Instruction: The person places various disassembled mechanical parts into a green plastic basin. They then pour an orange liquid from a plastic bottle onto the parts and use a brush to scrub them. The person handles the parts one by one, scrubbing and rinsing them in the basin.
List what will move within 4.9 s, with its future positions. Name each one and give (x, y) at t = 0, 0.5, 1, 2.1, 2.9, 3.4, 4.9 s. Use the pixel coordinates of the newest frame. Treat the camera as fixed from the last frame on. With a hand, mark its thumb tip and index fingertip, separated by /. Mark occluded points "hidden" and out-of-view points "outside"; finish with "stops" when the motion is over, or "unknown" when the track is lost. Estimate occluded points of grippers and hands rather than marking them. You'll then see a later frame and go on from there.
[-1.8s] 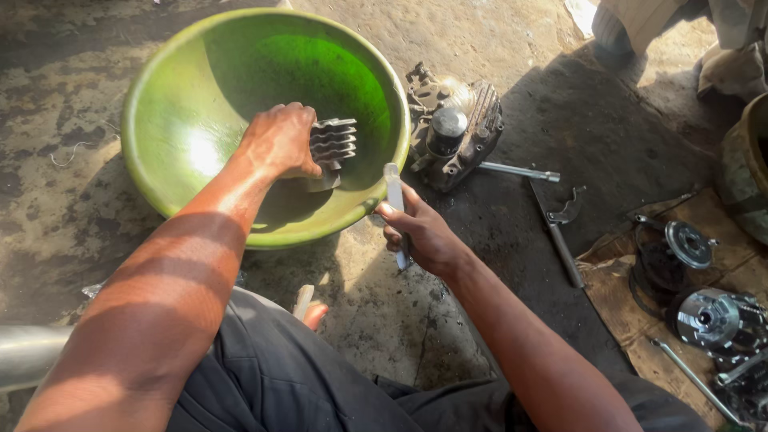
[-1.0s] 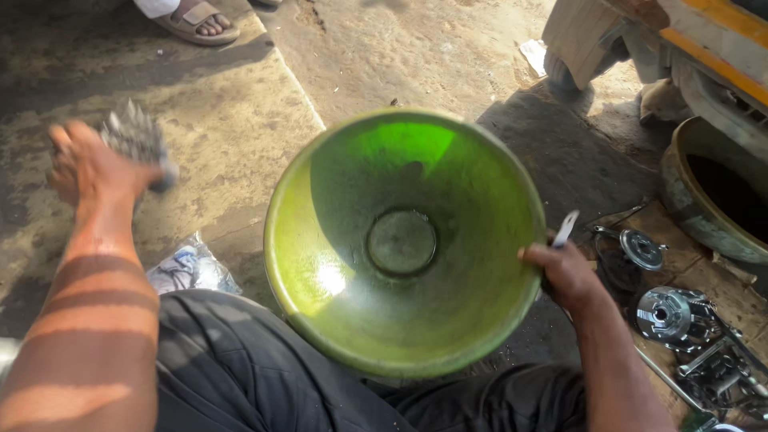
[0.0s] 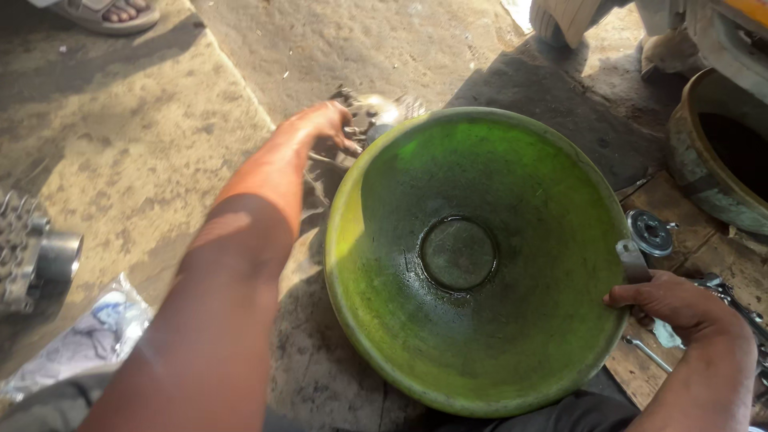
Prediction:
green plastic basin: (478, 258) (413, 216) (388, 177) (424, 223) (416, 233) (427, 226) (427, 226)
flat hacksaw blade: (636, 269) (548, 248) (530, 251) hidden (527, 362) stops
engine cover with black oil filter: (378, 115) (149, 114) (136, 177) stops
slotted metal clutch basket: (682, 317) (682, 317) (682, 317) (682, 317) (598, 229) (436, 264) (436, 264)
left hand: (348, 140)/(352, 122) (153, 96)/(149, 84) (168, 165)/(132, 130) (409, 351)/(431, 334) (450, 353)/(459, 328) (443, 354)/(446, 325) (425, 317)/(430, 286)
right hand: (609, 292)/(619, 289) (526, 245)/(526, 254) (522, 260)/(538, 259) (559, 365)/(564, 326) (587, 271)/(598, 266) (533, 217)/(540, 212) (527, 257)/(559, 253)

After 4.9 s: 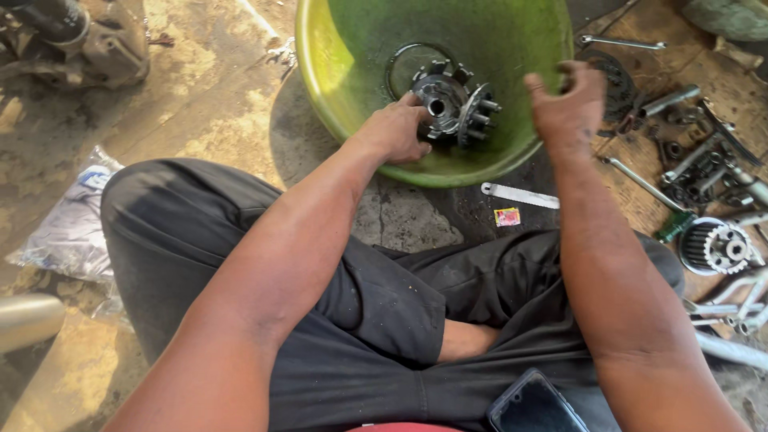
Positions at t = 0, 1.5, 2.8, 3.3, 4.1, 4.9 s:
left hand: (426, 151)/(430, 122) (422, 155)/(429, 123) (420, 135)/(418, 122) (424, 135)/(417, 112) stops
right hand: (528, 80)/(561, 72) (644, 98)/(657, 102) (658, 64)/(690, 76) (581, 59)/(577, 49) (653, 104)/(667, 109) (665, 150)/(685, 128)

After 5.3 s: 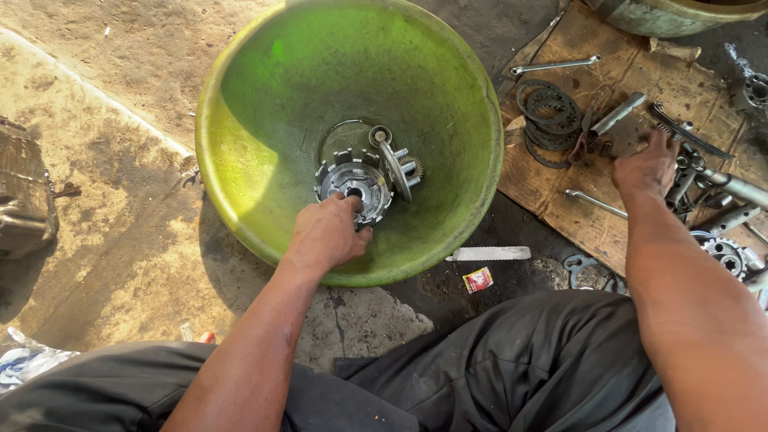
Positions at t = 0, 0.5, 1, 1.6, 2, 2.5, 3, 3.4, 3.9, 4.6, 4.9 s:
small dark splined gear: (605, 148) (598, 149) (462, 154) (434, 195) stops
curved black chain guide: (690, 132) (690, 132) (690, 132) (690, 132) (669, 125) (640, 116) (451, 113) (430, 135) (466, 174) (429, 148) (424, 147)
left hand: (366, 232)/(356, 210) (368, 235)/(356, 212) (377, 235)/(368, 215) (377, 234)/(369, 208) (373, 230)/(365, 209) (376, 234)/(365, 207) (393, 193)/(373, 144) (393, 155)/(394, 122) (384, 139)/(395, 137) (405, 149)/(419, 161) (401, 146)/(414, 164)
right hand: (626, 164)/(643, 137) (592, 164)/(601, 139) (470, 168)/(461, 142) (566, 116)/(571, 93) (653, 146)/(666, 105) (633, 145)/(634, 116) (471, 134)/(456, 82) (443, 157)/(431, 129) (449, 157)/(436, 137) (439, 167)/(428, 140) (433, 167)/(422, 140)

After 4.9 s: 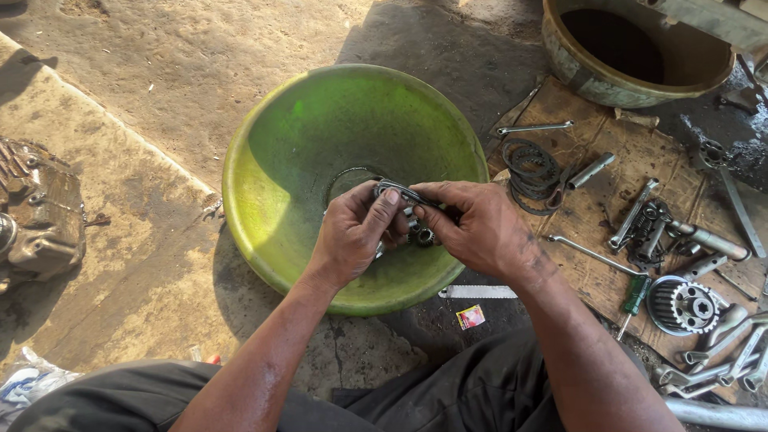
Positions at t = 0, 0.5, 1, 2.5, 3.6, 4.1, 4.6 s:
curved black chain guide: (410, 196) (416, 201) (427, 209) (449, 178) (673, 235) hidden hidden
L-shaped socket wrench: (634, 214) (634, 214) (634, 214) (634, 214) (634, 214) (620, 191) (571, 184)
left hand: (391, 194)/(403, 209) (405, 206)/(405, 218) (410, 221)/(410, 185) (399, 223)/(409, 219) (377, 235)/(371, 220) (371, 248)/(363, 224) (371, 247)/(365, 226)
right hand: (418, 213)/(409, 190) (423, 212)/(415, 190) (435, 219)/(428, 198) (481, 152)/(467, 146) (648, 241)/(663, 231) (609, 213)/(644, 223) (568, 212)/(584, 205)

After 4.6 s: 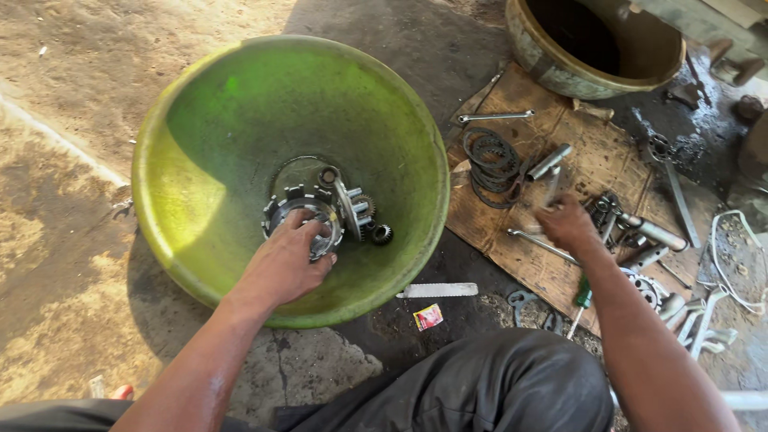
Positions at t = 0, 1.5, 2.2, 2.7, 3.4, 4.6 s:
stack of clutch friction rings: (493, 166) (501, 184) (539, 171) (310, 175) stops
L-shaped socket wrench: (551, 196) (549, 225) stops
left hand: (332, 258)/(325, 232) (333, 255)/(329, 229) (337, 255)/(332, 227) (343, 256)/(342, 224) (344, 278)/(337, 224) (345, 278)/(340, 224)
right hand: (539, 216)/(554, 208) (494, 198)/(501, 183) (536, 140)/(538, 133) (475, 145)/(482, 132) (563, 225)/(571, 221) (582, 211)/(596, 199)

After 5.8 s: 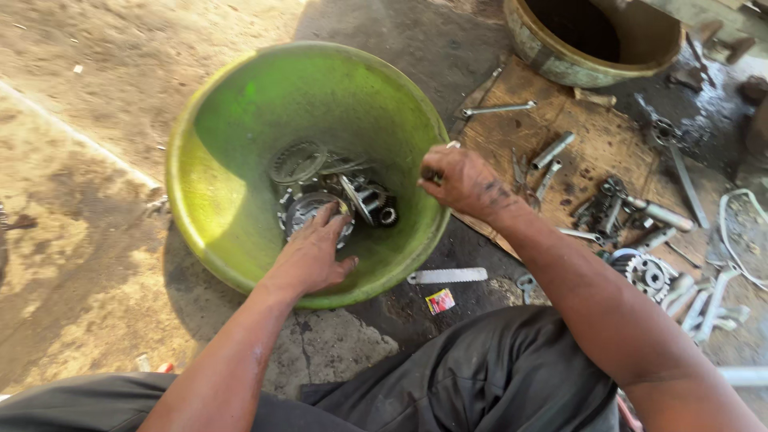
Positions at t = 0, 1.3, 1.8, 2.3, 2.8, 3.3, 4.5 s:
dark metal pump housing: hidden (602, 220) (602, 220) (610, 228) (598, 219) (617, 202) (380, 205)
right hand: (422, 180)/(426, 177) (562, 152)/(567, 156) (643, 204)/(650, 209) (621, 223)/(630, 216) (597, 228)/(612, 212) (611, 210)/(613, 203) (566, 168)/(601, 169)

